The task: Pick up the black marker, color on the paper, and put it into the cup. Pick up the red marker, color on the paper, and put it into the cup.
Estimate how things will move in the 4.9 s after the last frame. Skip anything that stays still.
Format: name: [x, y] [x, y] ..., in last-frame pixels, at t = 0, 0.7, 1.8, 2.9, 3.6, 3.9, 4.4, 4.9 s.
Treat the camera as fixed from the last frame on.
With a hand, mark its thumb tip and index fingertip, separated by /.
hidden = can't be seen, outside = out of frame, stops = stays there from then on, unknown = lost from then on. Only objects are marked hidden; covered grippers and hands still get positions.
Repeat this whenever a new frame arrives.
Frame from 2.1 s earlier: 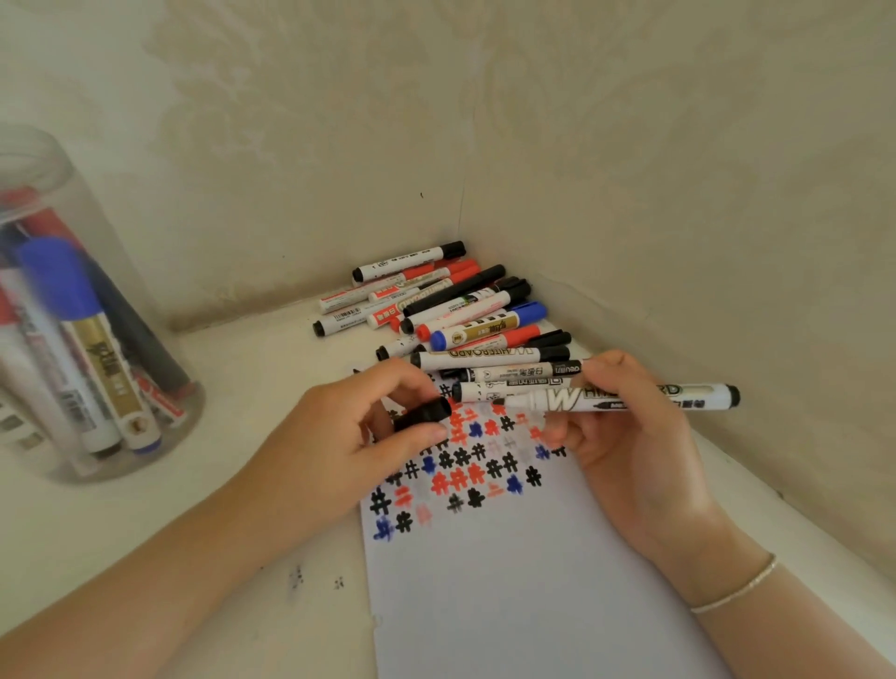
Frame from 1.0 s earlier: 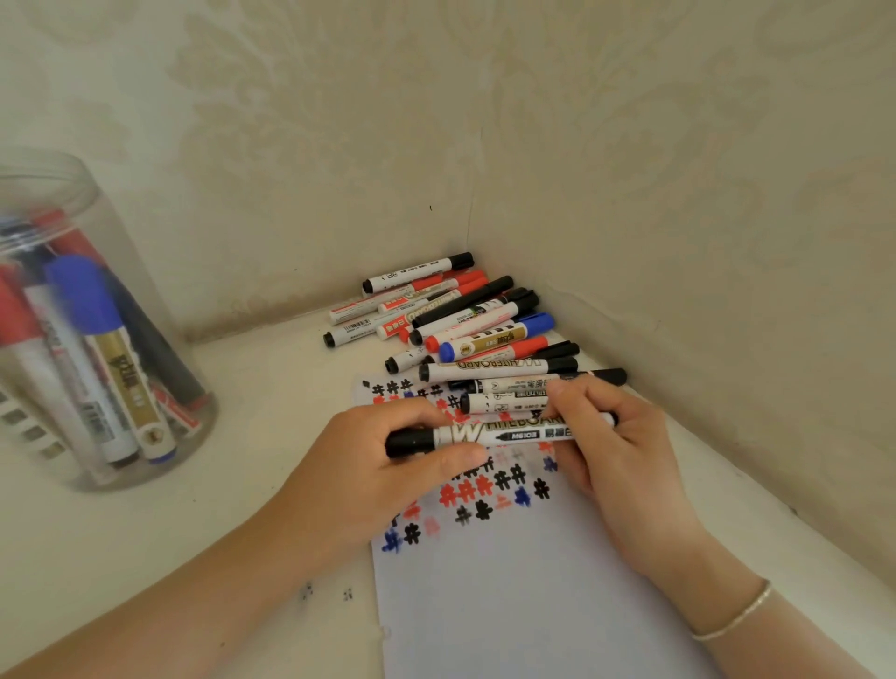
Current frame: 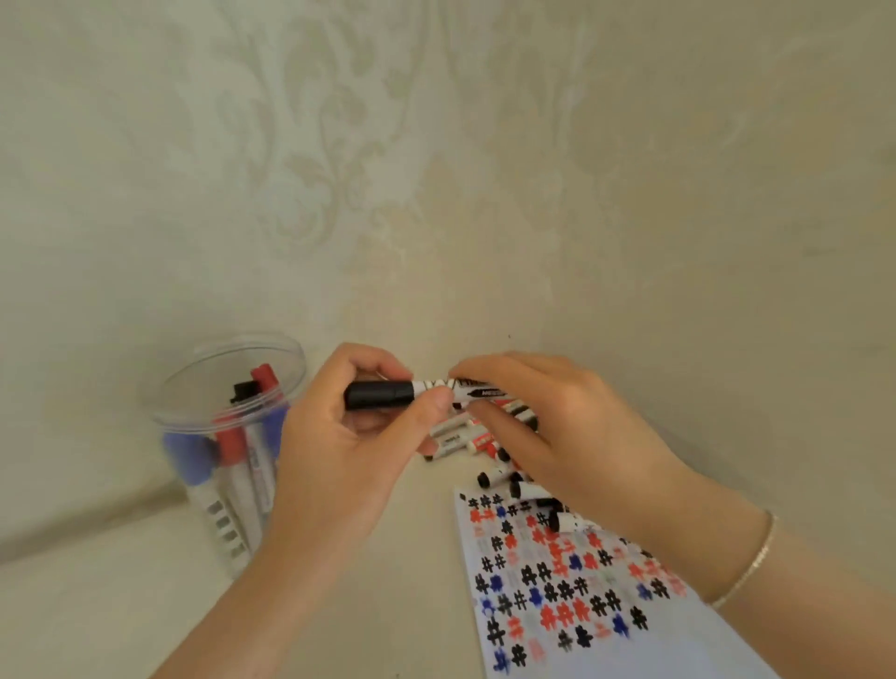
black-capped whiteboard marker: [437, 393] [250, 338] [300, 470] stops
red-capped white marker: hidden hidden [501, 395] [721, 525] [712, 535] [716, 537] [713, 537] [713, 530]
left hand: [451, 394]/[414, 377] [277, 293]/[245, 281] [498, 431]/[505, 431] [551, 573]/[563, 553] outside/[628, 578] outside/[633, 579] outside/[634, 574] outside/[628, 567]
right hand: [471, 401]/[444, 376] [471, 450]/[438, 416] [516, 356]/[524, 358] [618, 517]/[660, 538] [642, 536]/[682, 576] [641, 543]/[670, 572] [642, 542]/[675, 574] [648, 547]/[686, 578]

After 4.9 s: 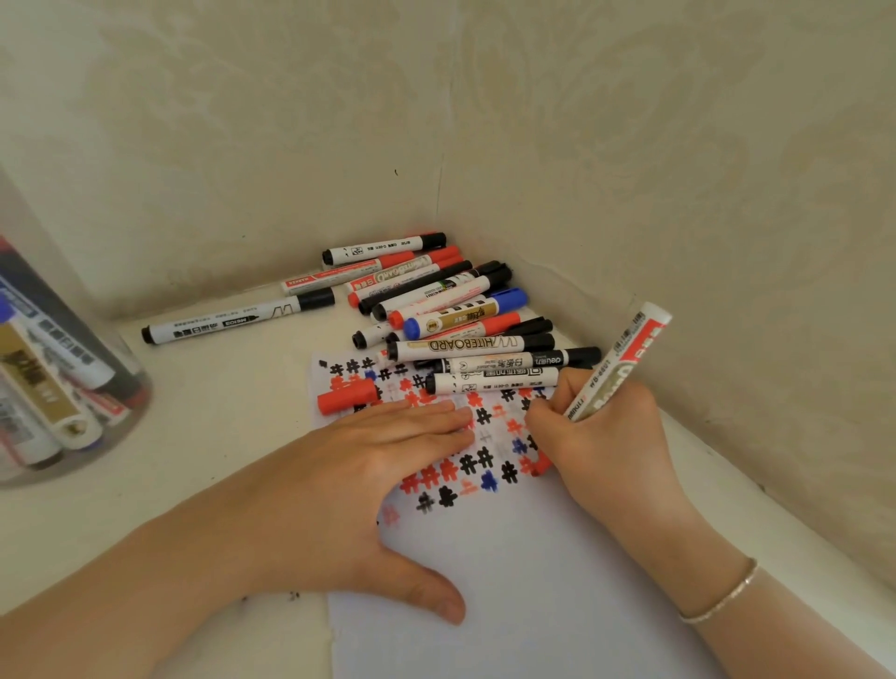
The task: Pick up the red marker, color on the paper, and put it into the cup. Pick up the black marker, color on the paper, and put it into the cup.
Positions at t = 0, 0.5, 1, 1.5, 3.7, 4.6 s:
red-capped white marker: [605, 384] [596, 328] [534, 321] [467, 360] outside outside
black-capped white marker: [239, 318] [239, 318] [239, 318] [239, 318] [239, 318] [255, 155]
left hand: [473, 632]/[509, 426] [445, 456]/[434, 383] [379, 395]/[379, 371] [391, 398]/[402, 369] [205, 283]/[188, 290] [296, 301]/[263, 285]
right hand: [536, 406]/[571, 433] [511, 340]/[540, 361] [457, 302]/[457, 324] [411, 330]/[403, 354] outside [228, 198]/[252, 170]

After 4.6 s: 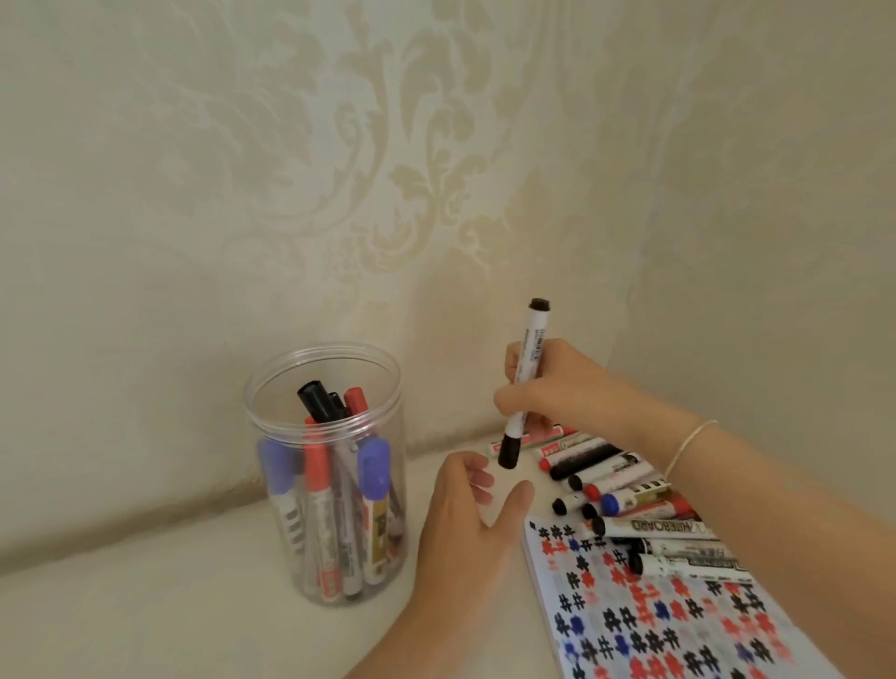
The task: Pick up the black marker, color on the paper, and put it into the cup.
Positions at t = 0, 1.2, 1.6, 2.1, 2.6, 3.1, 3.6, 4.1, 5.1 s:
black-capped white marker: [525, 382] outside [874, 597] [858, 594] [860, 592] [865, 596] [858, 588] outside [888, 619]
left hand: [528, 478]/[499, 461] [692, 601]/[704, 597] [669, 612]/[676, 595] outside/[732, 619] outside/[736, 625] outside/[740, 629] outside/[737, 629] outside/[741, 622] [736, 630]/[716, 606]
right hand: [497, 405]/[522, 391] [764, 552]/[808, 559] [764, 592]/[823, 626] [751, 596]/[792, 629] [757, 597]/[812, 633] [752, 592]/[795, 625] [757, 596]/[805, 627] [762, 577]/[808, 610] [811, 573]/[852, 630]

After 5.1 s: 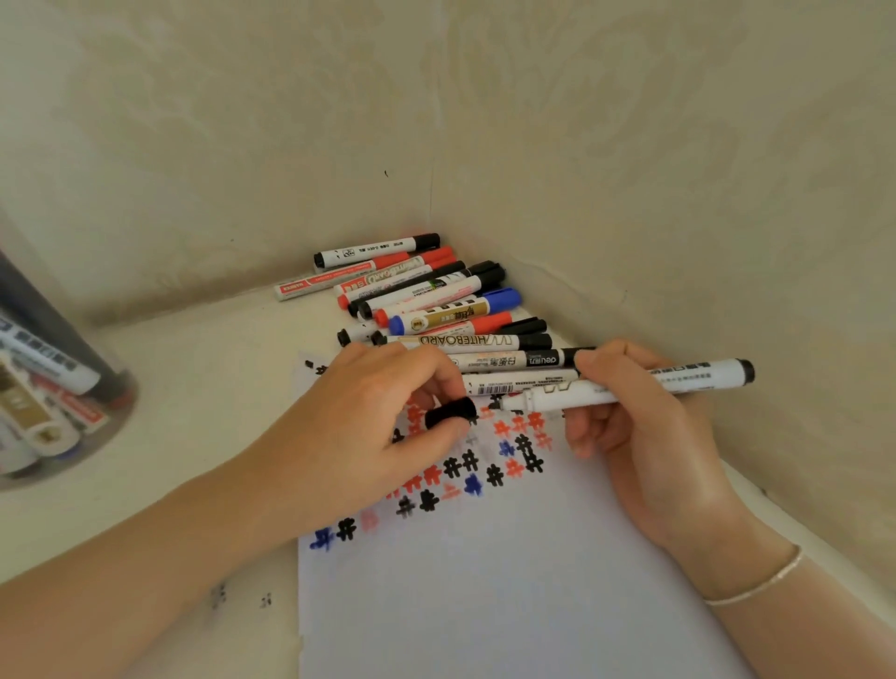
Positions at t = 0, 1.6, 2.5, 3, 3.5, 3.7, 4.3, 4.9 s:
black-capped white marker: [630, 388] [363, 214] outside [15, 317] [45, 326] stops
black-and-white marker with black cap: [424, 288] [424, 288] [351, 219] [294, 165] [300, 87] [301, 57] [354, 115] [534, 107]
left hand: [480, 426]/[478, 408] [362, 171]/[333, 154] outside outside outside [302, 147]/[305, 171] [307, 169]/[335, 163] [139, 99]/[108, 100]
right hand: [572, 358]/[594, 404] [473, 194]/[458, 246] [379, 297]/[360, 291] [261, 175]/[267, 145] outside outside [234, 100]/[287, 149] [428, 48]/[457, 88]

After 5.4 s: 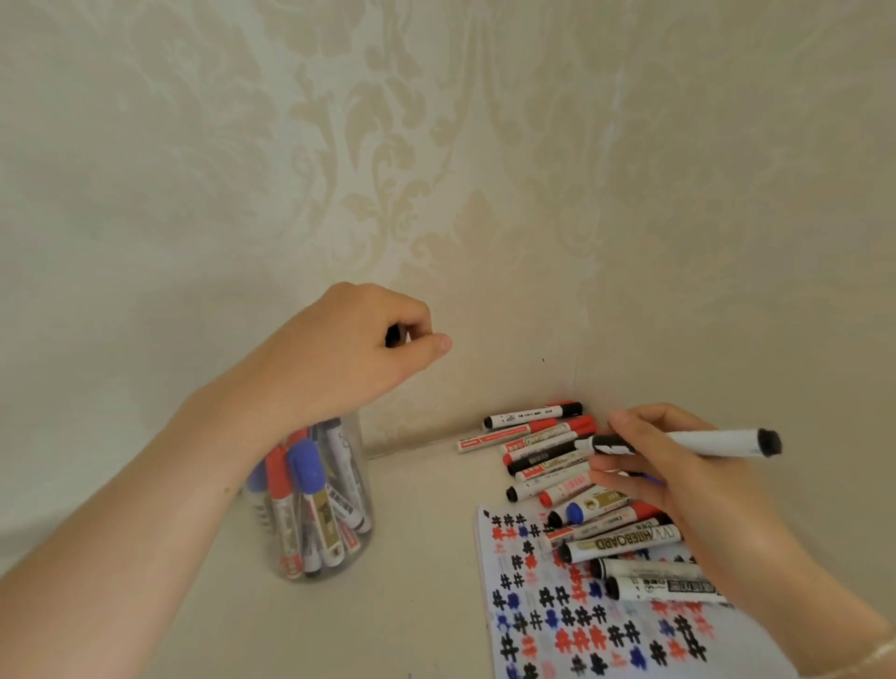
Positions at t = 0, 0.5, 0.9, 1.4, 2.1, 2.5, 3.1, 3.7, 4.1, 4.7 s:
black-and-white marker with black cap: [675, 444] [785, 547] [801, 569] [813, 558] [795, 570] [789, 576] [785, 574] [819, 567] [765, 527] [633, 463]
left hand: [452, 333]/[421, 367] [642, 552]/[614, 547] [518, 472]/[549, 455] [652, 599]/[664, 577] outside/[688, 586] outside/[689, 585] outside/[687, 577] outside/[673, 593] [486, 463]/[494, 433] [537, 498]/[540, 464]
right hand: [609, 419]/[602, 429] [688, 537]/[721, 568] [704, 540]/[732, 594] [712, 529]/[726, 577] [719, 569]/[761, 603] [711, 570]/[755, 607] [711, 570]/[742, 604] [721, 556]/[749, 593] [651, 488]/[660, 500] [594, 435]/[598, 451]

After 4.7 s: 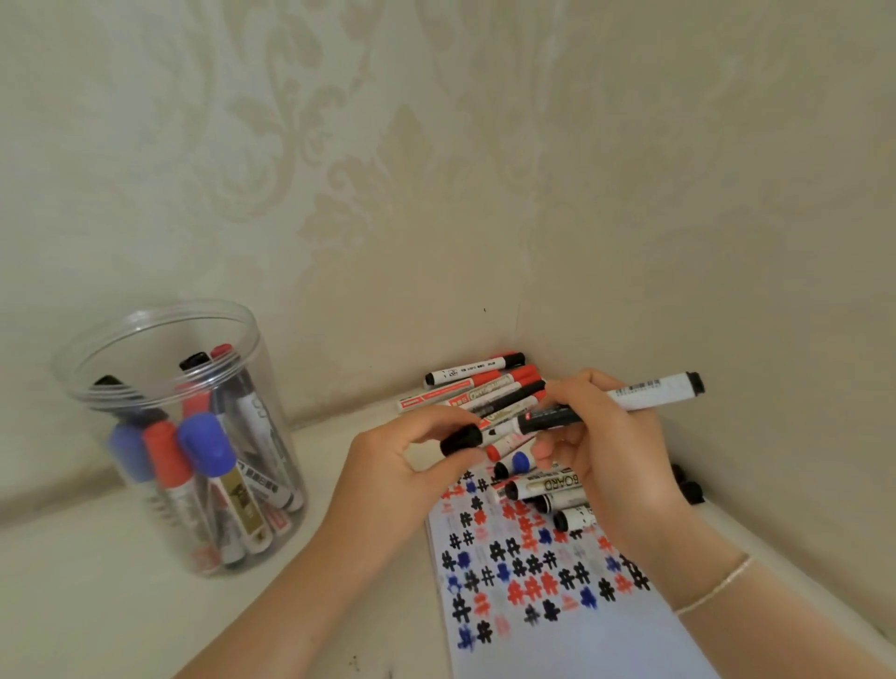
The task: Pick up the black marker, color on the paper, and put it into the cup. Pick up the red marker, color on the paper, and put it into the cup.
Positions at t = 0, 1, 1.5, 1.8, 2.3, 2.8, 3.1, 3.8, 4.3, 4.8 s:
black-and-white marker with black cap: [588, 407] [603, 412] [586, 407] [523, 411] [476, 416] [301, 192] [83, 185] [225, 376] [225, 420] [225, 420]
red-capped white marker: [451, 389] [451, 389] [451, 389] [451, 389] [451, 389] [441, 384] [435, 381] [421, 374] [433, 299] [589, 376]
left hand: [485, 453]/[488, 418] [458, 418]/[480, 413] [489, 441]/[519, 441] [480, 437]/[500, 433] [442, 421]/[444, 425] [275, 75]/[251, 134] [120, 98]/[66, 143] [245, 288]/[233, 296] [238, 242]/[217, 210] [563, 423]/[597, 436]
right hand: [543, 382]/[548, 399] [540, 390]/[553, 419] [533, 385]/[551, 410] [503, 366]/[506, 396] [489, 353]/[525, 398] [368, 238]/[340, 310] [424, 402]/[416, 389] [427, 424]/[406, 393] [441, 261]/[438, 265] [504, 377]/[550, 392]

